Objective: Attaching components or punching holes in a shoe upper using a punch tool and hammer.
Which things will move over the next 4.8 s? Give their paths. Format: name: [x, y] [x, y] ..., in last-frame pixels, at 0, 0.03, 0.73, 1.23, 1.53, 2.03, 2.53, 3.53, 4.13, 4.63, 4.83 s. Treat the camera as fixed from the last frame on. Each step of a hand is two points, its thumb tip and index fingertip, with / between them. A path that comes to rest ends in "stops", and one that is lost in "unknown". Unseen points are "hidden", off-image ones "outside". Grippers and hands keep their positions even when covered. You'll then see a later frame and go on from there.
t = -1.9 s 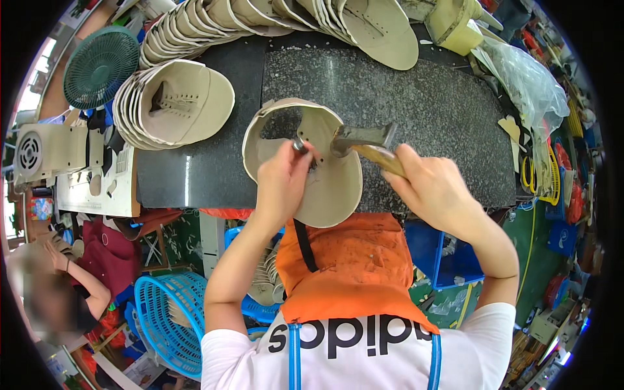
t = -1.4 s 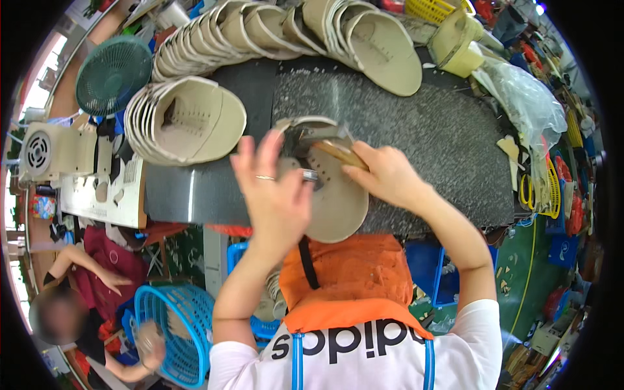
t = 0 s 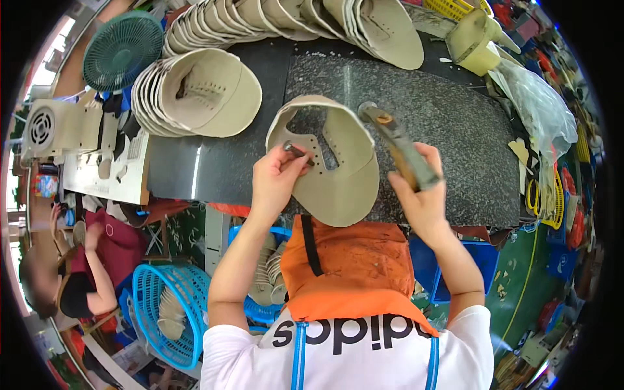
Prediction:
wooden-handled hammer: [402, 156] [404, 154] [397, 126] [432, 89] [367, 139] [364, 128] [417, 48] [397, 82] [375, 159] [361, 163] [362, 164]
metal hole punch: [297, 153] [297, 156] [299, 156] [297, 149] [295, 140] [291, 133] [313, 130] [323, 130] [318, 142] [315, 152] [315, 160]
left hand: [303, 155]/[304, 150] [304, 159]/[305, 154] [303, 160]/[306, 155] [306, 154]/[302, 145] [302, 146]/[305, 140] [301, 136]/[305, 135] [314, 137]/[314, 133] [322, 137]/[326, 134] [328, 151]/[331, 140] [312, 153]/[314, 150] [304, 174]/[305, 167]
right hand: [389, 175]/[399, 158] [394, 179]/[403, 162] [410, 170]/[421, 163] [427, 141]/[444, 133] [394, 164]/[405, 150] [388, 155]/[405, 147] [397, 110]/[406, 98] [414, 123]/[427, 122] [384, 188]/[400, 181] [370, 185]/[385, 181] [369, 185]/[384, 180]

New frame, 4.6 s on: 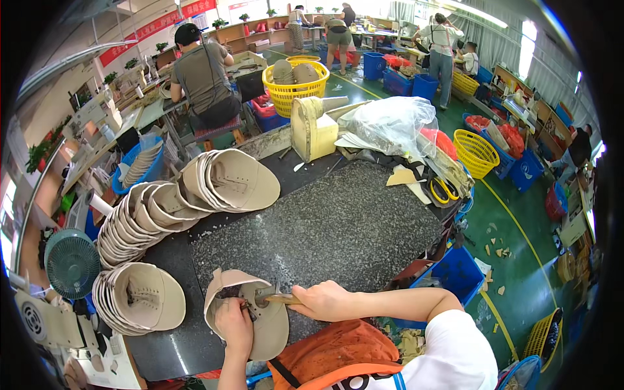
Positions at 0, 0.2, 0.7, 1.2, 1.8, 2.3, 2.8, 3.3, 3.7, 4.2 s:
wooden-handled hammer: [277, 297] [278, 297] [278, 294] [290, 295] [272, 240] [278, 273] [284, 284] [297, 296] [290, 286] [286, 153]
metal hole punch: [244, 306] [247, 312] [234, 285] [238, 295] [246, 292] [244, 299] [248, 302] [251, 305] [241, 312] hidden
beige shoe upper: [250, 315] [251, 316] [254, 311] [254, 317] [254, 314] [253, 316] [254, 315] [255, 317] [247, 319] [155, 304]
left hand: [243, 308]/[242, 305] [245, 326]/[243, 321] [238, 290]/[239, 287] [241, 297]/[242, 293] [246, 298]/[246, 292] [248, 303]/[248, 297] [250, 306]/[251, 300] [253, 309]/[256, 304] [243, 313]/[240, 306] [122, 306]/[116, 302]
right hand: [293, 308]/[303, 298] [292, 309]/[303, 297] [301, 304]/[308, 293] [303, 305]/[313, 294] [277, 282]/[291, 268] [292, 296]/[302, 281] [303, 296]/[315, 284] [316, 305]/[326, 294] [309, 292]/[317, 280] [278, 176]/[288, 168]

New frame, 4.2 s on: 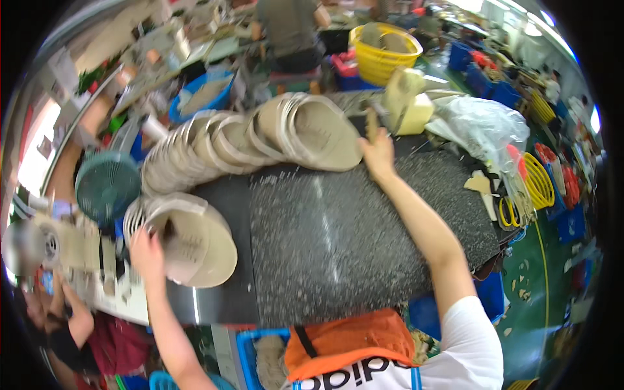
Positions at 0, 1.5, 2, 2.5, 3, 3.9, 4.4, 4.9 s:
wooden-handled hammer: [371, 119] [412, 205] [362, 218] [310, 257] [311, 251] [331, 253] [317, 240] [337, 256]
metal hole punch: hidden [284, 276] [289, 267] [283, 257] [275, 252] [283, 243] [295, 246] [291, 248]
beige shoe upper: [326, 134] [304, 270] stops
left hand: [155, 238]/[149, 233] [288, 284]/[289, 277] [284, 273]/[285, 269] [282, 264]/[284, 261] [278, 253]/[282, 251] [287, 247]/[288, 241] [290, 248]/[291, 242] [295, 252]/[296, 248]
right hand: [357, 140]/[369, 135] [374, 276]/[363, 244] [339, 274]/[345, 254] [338, 269]/[344, 252] [338, 264]/[347, 251] [346, 270]/[358, 260] [342, 258]/[354, 247] [356, 269]/[367, 258]

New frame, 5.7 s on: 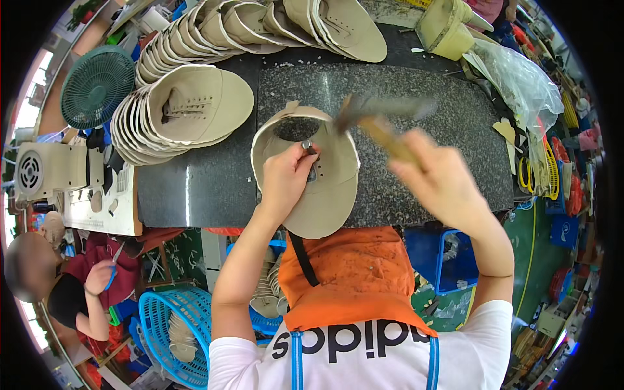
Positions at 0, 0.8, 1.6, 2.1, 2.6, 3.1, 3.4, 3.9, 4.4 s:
wooden-handled hammer: [382, 132] [361, 181] [356, 175] [355, 194] [373, 180] [390, 163] [365, 171] [334, 180] [399, 112]
metal hole punch: [309, 148] [309, 158] [308, 154] [307, 171] [305, 155] [315, 165] [322, 175] [293, 125] hidden
beige shoe upper: [310, 172] [309, 174] [307, 168] [305, 179] [313, 169] [310, 172] [313, 174] [306, 169] [181, 116]
left hand: [310, 155]/[311, 148] [311, 166]/[314, 161] [312, 161]/[313, 157] [309, 172]/[310, 169] [310, 161]/[313, 152] [318, 172]/[321, 167] [323, 174]/[324, 169] [286, 133]/[285, 117] [148, 122]/[140, 117]
right hand: [394, 168]/[408, 156] [375, 203]/[389, 192] [372, 198]/[387, 187] [365, 214]/[379, 203] [382, 203]/[395, 193] [403, 192]/[412, 175] [399, 200]/[409, 171] [358, 197]/[371, 183] [401, 135]/[409, 124]

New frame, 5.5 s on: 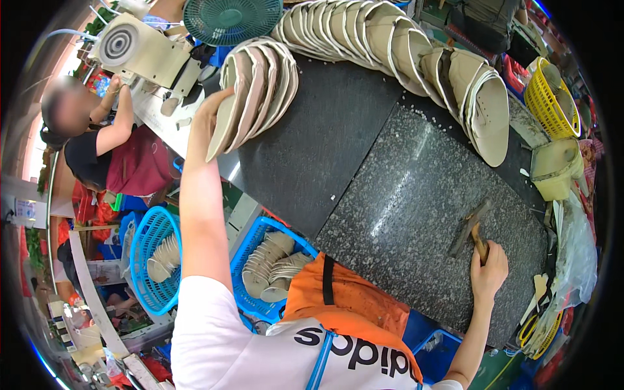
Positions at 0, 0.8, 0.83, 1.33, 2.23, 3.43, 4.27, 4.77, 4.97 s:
wooden-handled hammer: [476, 234] [496, 226] [497, 226] [513, 213] [516, 176] [479, 101] [476, 131] stops
metal hole punch: hidden [171, 226] [172, 239] [207, 221] [350, 154] [406, 90] [403, 120] stops
nested stack of beige shoe uppers: [253, 96] [212, 230] [210, 238] [255, 306] [255, 312] hidden hidden hidden hidden
small stack of beige shoe uppers: [480, 107] [480, 107] [480, 107] [480, 107] [480, 107] [443, 93] [451, 131] [460, 132] [450, 131]
left hand: [237, 89]/[241, 90] [184, 223]/[180, 212] [185, 236]/[180, 225] [244, 308]/[242, 305] [366, 165]/[361, 133] [421, 90]/[407, 69] [420, 123]/[411, 94] unknown
right hand: [479, 251]/[487, 243] [493, 241]/[502, 231] [493, 240]/[502, 231] [510, 228]/[521, 218] [504, 173]/[511, 178] [464, 109]/[475, 109] [474, 153]/[486, 145] stops

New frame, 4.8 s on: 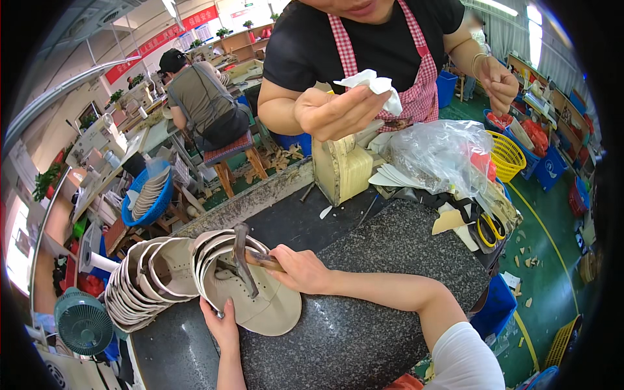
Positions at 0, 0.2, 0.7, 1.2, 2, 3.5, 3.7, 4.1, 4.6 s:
wooden-handled hammer: [255, 259] [256, 259] [256, 259] [256, 259] [255, 258] [256, 262] [256, 255] [258, 252] [270, 250]

